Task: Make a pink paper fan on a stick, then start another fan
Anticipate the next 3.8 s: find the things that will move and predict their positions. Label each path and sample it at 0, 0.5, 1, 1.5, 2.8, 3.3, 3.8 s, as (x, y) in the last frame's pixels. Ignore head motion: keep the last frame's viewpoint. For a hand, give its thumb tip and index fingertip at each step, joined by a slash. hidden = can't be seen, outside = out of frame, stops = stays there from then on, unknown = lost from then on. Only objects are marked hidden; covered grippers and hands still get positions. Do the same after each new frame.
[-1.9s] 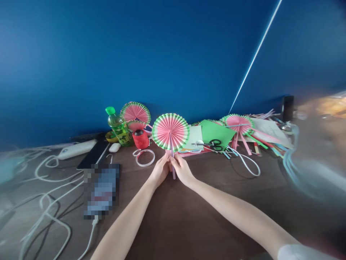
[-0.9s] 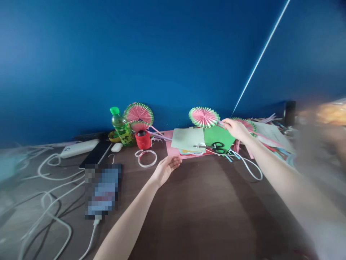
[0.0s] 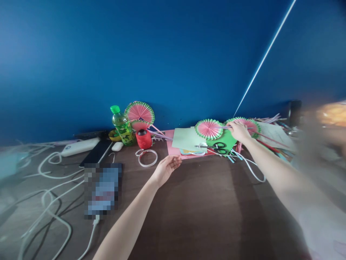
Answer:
left hand: (173, 156)/(177, 157) (173, 156)/(178, 157) (173, 156)/(178, 157) (173, 156)/(178, 157) (180, 167)/(180, 157) (179, 166)/(179, 157) (178, 156)/(179, 156)
right hand: (228, 128)/(226, 128) (227, 127)/(225, 127) (228, 128)/(225, 125) (230, 130)/(224, 123) (193, 150)/(192, 152) (196, 147)/(195, 149) (190, 155)/(189, 151)

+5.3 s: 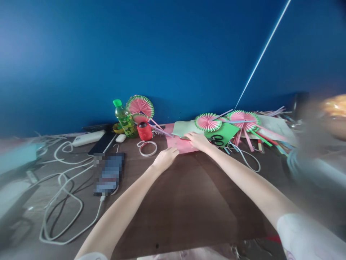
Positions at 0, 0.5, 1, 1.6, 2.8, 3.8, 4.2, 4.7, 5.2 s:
pink paper sheet: (180, 145) (181, 147) (179, 145) (180, 148) (174, 169) (179, 196) (181, 195) (182, 195) (181, 186)
left hand: (175, 154)/(176, 157) (177, 153)/(181, 152) (173, 153)/(180, 150) (169, 160)/(178, 156) (131, 186)/(144, 181) (144, 158)/(152, 161) (152, 161)/(161, 159) (177, 218)/(181, 196) (169, 213)/(181, 197)
right hand: (190, 141)/(182, 137) (173, 142)/(166, 141) (174, 140)/(167, 137) (172, 139)/(167, 135) (174, 139)/(169, 136) (194, 191)/(185, 180) (202, 208)/(189, 185) (196, 145)/(196, 145) (228, 134)/(225, 128)

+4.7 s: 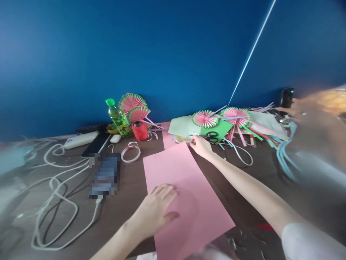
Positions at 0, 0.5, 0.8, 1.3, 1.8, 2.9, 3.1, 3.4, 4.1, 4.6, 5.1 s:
pink paper sheet: (180, 191) (178, 183) (178, 181) (178, 186) (176, 181) (175, 162) (175, 161) (174, 160) stops
left hand: (175, 215)/(179, 193) (167, 211)/(178, 194) (171, 249)/(175, 216) (163, 251)/(175, 230) (162, 213)/(172, 215) (157, 156)/(155, 148) (157, 153)/(151, 142) (158, 151)/(155, 148) stops
right hand: (191, 143)/(191, 142) (221, 130)/(219, 125) (205, 186)/(199, 178) (219, 234)/(201, 215) (202, 193)/(202, 199) (186, 148)/(185, 147) (188, 144)/(186, 146) (187, 143)/(188, 142) stops

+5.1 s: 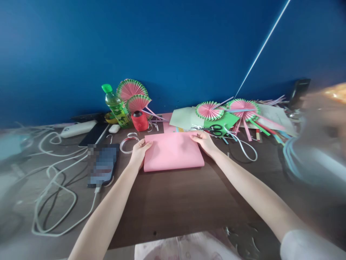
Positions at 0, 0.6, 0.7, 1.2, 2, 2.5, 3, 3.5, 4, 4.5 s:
pink paper sheet: (174, 152) (172, 152) (172, 152) (173, 152) (173, 152) (173, 151) (177, 157) stops
left hand: (155, 143)/(152, 140) (154, 142)/(152, 140) (154, 142)/(152, 140) (154, 142)/(152, 139) (155, 142)/(153, 140) (155, 142)/(153, 140) (154, 148)/(154, 150) (153, 153)/(156, 146) (154, 149)/(160, 144) (164, 160)/(165, 150)
right hand: (190, 137)/(188, 135) (190, 137)/(187, 133) (190, 137)/(187, 133) (192, 138)/(188, 134) (193, 136)/(189, 135) (192, 137)/(189, 136) (193, 141)/(193, 142) (193, 145)/(188, 142) (193, 142)/(188, 139) (193, 142)/(191, 142)

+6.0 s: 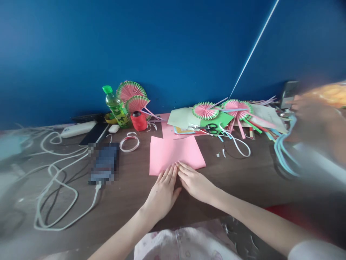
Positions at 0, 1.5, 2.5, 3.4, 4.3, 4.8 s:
pink paper sheet: (176, 154) (175, 157) (175, 155) (172, 143) (171, 131) (171, 143)
left hand: (178, 188)/(180, 168) (157, 187)/(165, 175) (169, 179)/(170, 173) (168, 147)/(168, 150) (145, 127)/(145, 121) (161, 137)/(164, 138)
right hand: (182, 178)/(173, 169) (197, 181)/(187, 172) (187, 175)/(184, 172) (176, 147)/(175, 149) (187, 120)/(181, 124) (178, 133)/(171, 136)

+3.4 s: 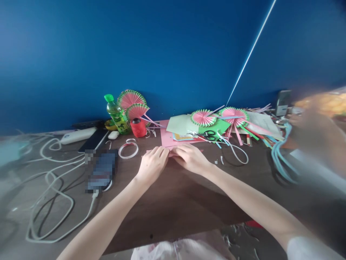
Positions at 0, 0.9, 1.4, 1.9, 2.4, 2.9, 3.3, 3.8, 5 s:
pink paper sheet: (170, 151) (169, 139) (169, 150) (157, 146) (161, 150) (157, 146) (168, 153) (182, 158) (175, 177)
left hand: (167, 154)/(166, 158) (144, 135)/(144, 129) (160, 145)/(162, 146) (139, 144)/(143, 145) (147, 148)/(154, 148) (138, 147)/(142, 146) (147, 141)/(159, 151) (169, 148)/(167, 149) (166, 160)/(168, 149)
right hand: (174, 155)/(173, 156) (185, 129)/(179, 132) (176, 141)/(169, 144) (200, 129)/(195, 129) (178, 136)/(174, 138) (190, 136)/(188, 129) (182, 137)/(184, 138) (178, 139)/(180, 142) (177, 157)/(171, 150)

